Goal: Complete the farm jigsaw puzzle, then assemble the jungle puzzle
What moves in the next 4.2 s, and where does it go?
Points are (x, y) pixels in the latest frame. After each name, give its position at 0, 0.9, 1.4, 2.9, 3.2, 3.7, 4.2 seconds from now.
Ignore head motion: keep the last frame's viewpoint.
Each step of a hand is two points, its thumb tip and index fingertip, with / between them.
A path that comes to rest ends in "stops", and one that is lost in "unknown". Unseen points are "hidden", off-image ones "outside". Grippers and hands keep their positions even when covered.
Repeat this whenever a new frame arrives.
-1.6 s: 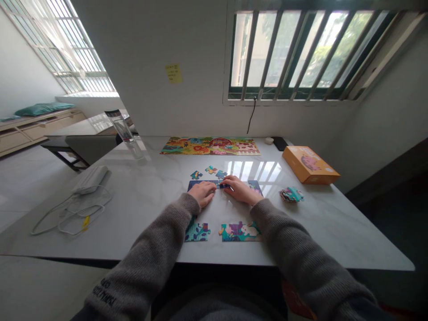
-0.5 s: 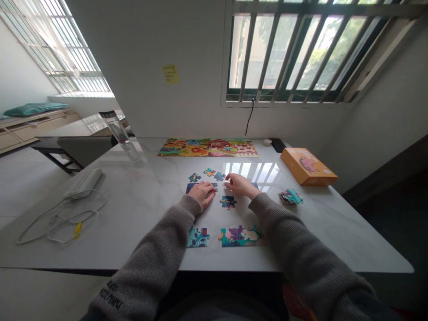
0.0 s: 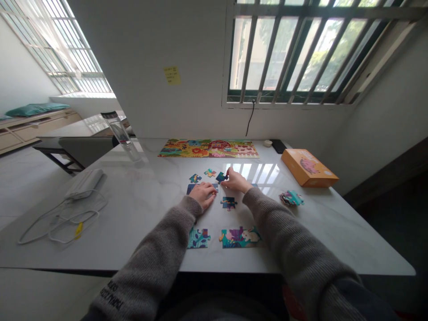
dark teal jigsaw piece: (221, 177) (221, 188) (223, 186) (222, 191) (220, 193) (222, 191) (219, 234)
left hand: (215, 195)/(217, 194) (220, 187)/(219, 181) (223, 191)/(216, 192) (220, 190)/(219, 184) (221, 192)/(218, 187) (214, 183)/(213, 182) (213, 183)/(213, 181)
right hand: (222, 182)/(227, 176) (223, 193)/(228, 194) (225, 185)/(229, 188) (227, 187)/(225, 185) (225, 196)/(222, 188) (225, 199)/(222, 186) (217, 243)/(215, 231)

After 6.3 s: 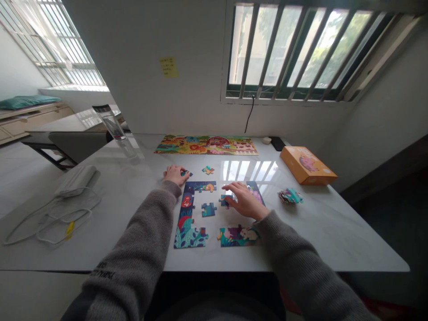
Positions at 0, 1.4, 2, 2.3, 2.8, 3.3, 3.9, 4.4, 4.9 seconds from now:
dark blue jigsaw piece: (225, 201) (234, 202) (230, 200) (229, 200) (228, 200) (228, 198) (229, 193) (227, 186) (227, 187)
blue and green patterned jigsaw piece: (186, 173) (219, 198) (220, 199) (220, 200) (220, 200) (220, 198) (221, 191) (218, 185) (218, 187)
left hand: (190, 174)/(185, 172) (218, 196)/(218, 193) (221, 203)/(222, 200) (221, 204)/(223, 200) (208, 189)/(215, 189) (204, 189)/(209, 189) (205, 190)/(208, 189) (209, 191)/(213, 188) (211, 194)/(215, 187)
right hand: (226, 197)/(221, 190) (237, 207)/(236, 197) (233, 203)/(225, 197) (234, 203)/(225, 199) (228, 206)/(224, 201) (229, 203)/(223, 200) (231, 197)/(225, 189) (227, 189)/(220, 185) (228, 189)/(219, 186)

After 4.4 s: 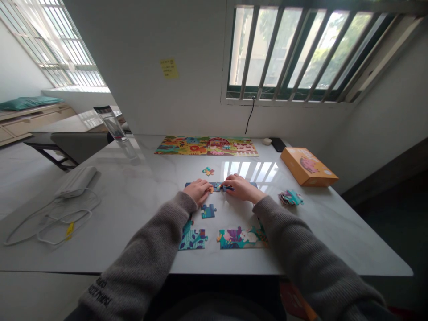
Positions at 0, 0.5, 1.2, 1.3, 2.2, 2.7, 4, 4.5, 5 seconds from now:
dark blue jigsaw piece: (227, 187) (227, 188) (227, 189) (227, 189) (230, 187) (232, 186) (242, 187) stops
left hand: (209, 192)/(213, 189) (211, 196)/(216, 188) (211, 196)/(215, 187) (211, 196)/(215, 187) (216, 193)/(220, 186) (223, 191)/(228, 184) (238, 193)/(243, 179) (242, 192)/(245, 187) (243, 192)/(245, 187)
right hand: (227, 191)/(221, 186) (228, 191)/(219, 188) (227, 191)/(218, 188) (227, 191)/(218, 188) (254, 191)/(246, 190) (254, 191)/(248, 191) (255, 191)/(248, 184) (255, 192)/(248, 187) (251, 193)/(248, 191)

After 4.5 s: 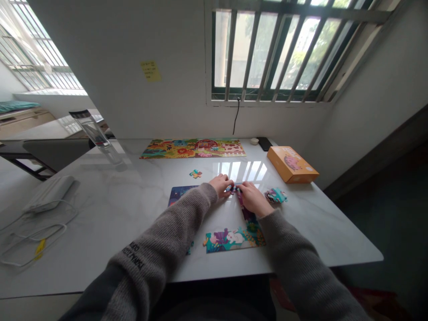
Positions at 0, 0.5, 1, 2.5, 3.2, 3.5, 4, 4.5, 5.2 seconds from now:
teal and orange jigsaw piece: (195, 174) (195, 174) (195, 174) (195, 174) (199, 174) (200, 174) (200, 173) (208, 190) (212, 203)
left hand: (230, 192)/(233, 187) (230, 193)/(233, 188) (214, 195)/(216, 184) (221, 189)/(223, 187) (197, 177)/(196, 168) (198, 178)/(198, 172) (201, 176)/(196, 174) (206, 195)/(197, 193) (212, 202)/(206, 201)
right hand: (242, 192)/(235, 188) (238, 193)/(235, 192) (238, 193)/(235, 191) (237, 194)/(236, 192) (238, 195)/(235, 192) (238, 195)/(236, 192) (237, 195)/(235, 192) (229, 192)/(225, 181) (216, 203)/(213, 198)

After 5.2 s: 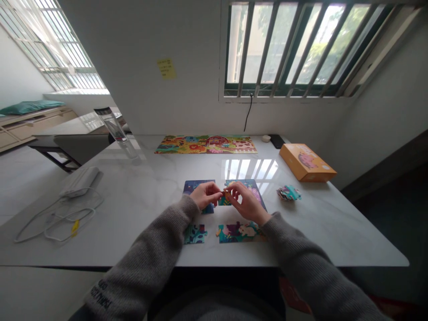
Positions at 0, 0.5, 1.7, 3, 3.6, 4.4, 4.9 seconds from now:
dark teal jigsaw piece: (208, 209) (208, 209) (208, 209) (208, 207) (219, 201) (223, 187) (222, 194)
teal and orange jigsaw piece: (225, 196) (225, 201) (208, 236) (215, 234) stops
left hand: (226, 195)/(218, 194) (223, 195)/(217, 196) (209, 241)/(212, 229) (203, 217)/(208, 204) (215, 204)/(218, 198) (221, 187)/(217, 189) (222, 187)/(224, 190)
right hand: (229, 196)/(226, 192) (228, 210)/(222, 198) (214, 243)/(209, 232) (223, 240)/(216, 236) (229, 194)/(223, 192) (226, 187)/(230, 193) (228, 189)/(231, 196)

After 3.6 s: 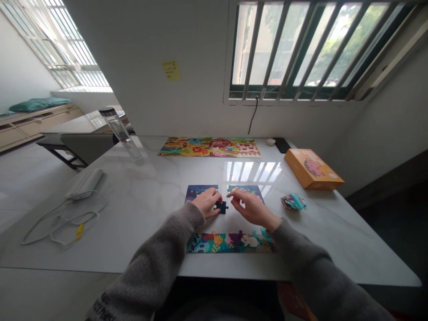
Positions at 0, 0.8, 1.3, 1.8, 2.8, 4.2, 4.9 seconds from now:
dark teal jigsaw piece: (221, 207) (225, 194) (224, 201) (227, 196) (218, 191) (221, 189) (224, 190)
left hand: (217, 210)/(220, 204) (224, 195)/(219, 196) (224, 195)/(226, 197) (226, 207)/(227, 188) (217, 198)/(216, 185) (213, 197)/(218, 193) (214, 200)/(219, 192)
right hand: (231, 202)/(225, 200) (229, 196)/(233, 201) (230, 197)/(233, 204) (232, 194)/(237, 202) (237, 191)/(233, 185) (225, 194)/(219, 189) (235, 199)/(228, 194)

